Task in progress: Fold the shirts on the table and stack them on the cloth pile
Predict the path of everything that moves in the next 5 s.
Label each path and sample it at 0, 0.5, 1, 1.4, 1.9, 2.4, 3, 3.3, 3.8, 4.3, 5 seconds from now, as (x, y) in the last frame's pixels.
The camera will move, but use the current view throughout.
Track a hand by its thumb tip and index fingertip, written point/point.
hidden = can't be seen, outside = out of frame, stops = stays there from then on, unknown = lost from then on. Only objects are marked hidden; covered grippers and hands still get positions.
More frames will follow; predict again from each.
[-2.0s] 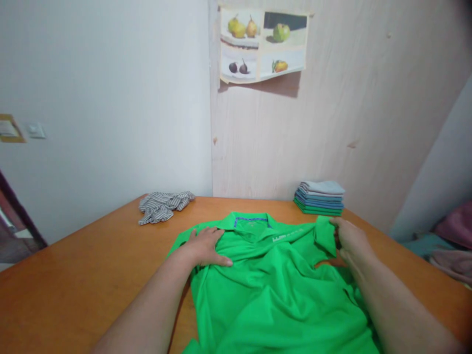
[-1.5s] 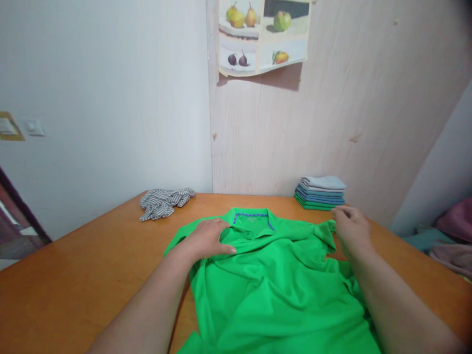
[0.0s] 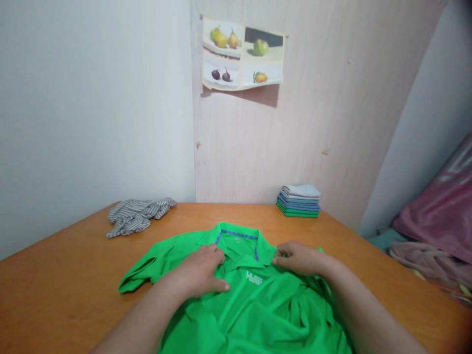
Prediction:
green polo shirt: (251, 300) (244, 306) (244, 307) (244, 314) (244, 312) (249, 324) (251, 320) (242, 315) (232, 303) (230, 296) (237, 302)
right hand: (273, 262)/(279, 266) (271, 251)/(272, 253) (264, 256)/(268, 250) (269, 248)/(271, 252) (268, 236)/(269, 225) (278, 239)/(278, 234) (259, 249)/(262, 256) (247, 258)/(240, 255) (239, 257)/(233, 249) stops

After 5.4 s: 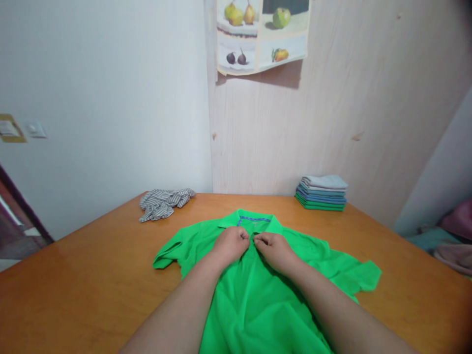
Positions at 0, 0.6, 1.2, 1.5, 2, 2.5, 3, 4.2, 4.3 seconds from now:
right hand: (255, 242)/(251, 247) (251, 234)/(255, 246) (255, 239)/(258, 246) stops

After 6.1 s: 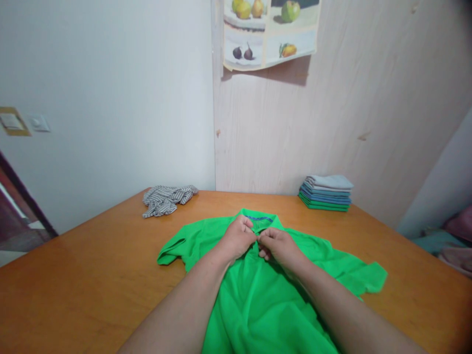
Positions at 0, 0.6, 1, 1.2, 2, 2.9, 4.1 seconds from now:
left hand: (258, 239)/(253, 228) (244, 237)/(245, 231) (253, 237)/(256, 232) (256, 242)/(257, 237) (255, 239)/(259, 239) (255, 231)/(257, 233) (262, 233)/(261, 237)
right hand: (258, 239)/(261, 243) (260, 244)/(263, 248) (259, 249)/(261, 252) (262, 247)/(264, 251) (267, 240)/(265, 238) (266, 235)/(264, 236) (267, 236)/(265, 239)

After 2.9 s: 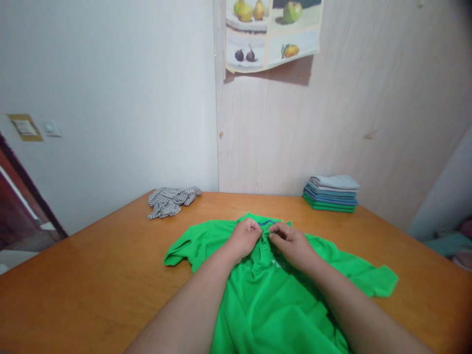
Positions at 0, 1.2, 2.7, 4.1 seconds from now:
left hand: (259, 233)/(261, 234) (266, 235)/(265, 238) (268, 238)/(258, 228) unknown
right hand: (270, 236)/(268, 237) (271, 237)/(269, 240) (265, 239)/(268, 242) (297, 235)/(301, 238)

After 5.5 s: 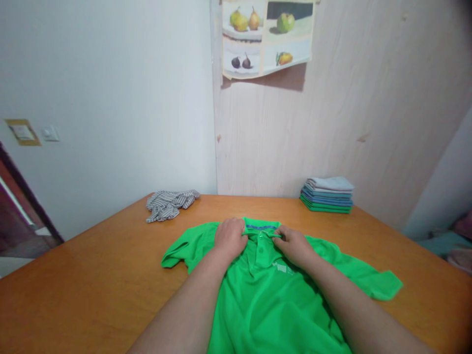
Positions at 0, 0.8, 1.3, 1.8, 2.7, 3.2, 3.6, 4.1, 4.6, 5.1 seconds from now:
green polo shirt: (268, 289) (269, 289) (265, 286) (264, 282) (253, 261) (253, 281) (257, 280) (254, 283) (251, 285) (243, 284)
left hand: (243, 235)/(244, 233) (240, 230)/(239, 229) (239, 232)/(236, 226) (221, 247)/(214, 238) (211, 218)/(205, 218) (197, 243)/(199, 243) (203, 270)/(201, 254) (201, 269)/(200, 252) (223, 285)/(223, 269) outside
right hand: (275, 239)/(276, 240) (288, 233)/(286, 238) (287, 237)/(287, 229) (296, 253)/(304, 256) (297, 217)/(297, 219) (323, 251)/(334, 259) (327, 247)/(328, 256) (357, 255)/(366, 270) (387, 317)/outside outside

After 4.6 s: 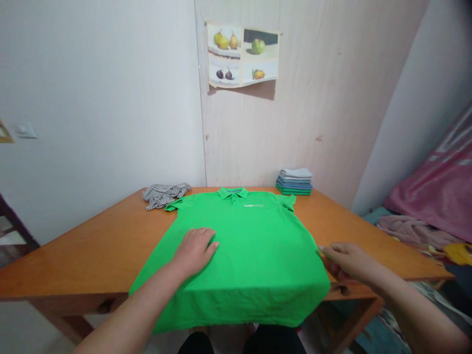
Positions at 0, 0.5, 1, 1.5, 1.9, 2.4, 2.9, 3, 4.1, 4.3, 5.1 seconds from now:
green polo shirt: (237, 248) (232, 247) (229, 245) (228, 245) (233, 245) (239, 242) (239, 242) (239, 242) (239, 242) (239, 242) (230, 228)
left hand: (217, 243)/(217, 236) (292, 285)/(285, 271) (288, 255)/(278, 260) (287, 250)/(289, 256) (289, 262)/(290, 258) (271, 250)/(272, 247) (235, 257)/(225, 241) (236, 259)/(226, 242) (228, 225)/(224, 224) (223, 214)/(218, 213) (202, 195)/(202, 197)
right hand: (318, 246)/(331, 263) (314, 265)/(322, 277) (308, 244)/(311, 245) (306, 250)/(310, 255) (342, 261)/(341, 256) (300, 252)/(296, 242) (297, 265)/(299, 248) (300, 266)/(300, 250) (266, 229)/(265, 223) (265, 217)/(267, 217) unknown

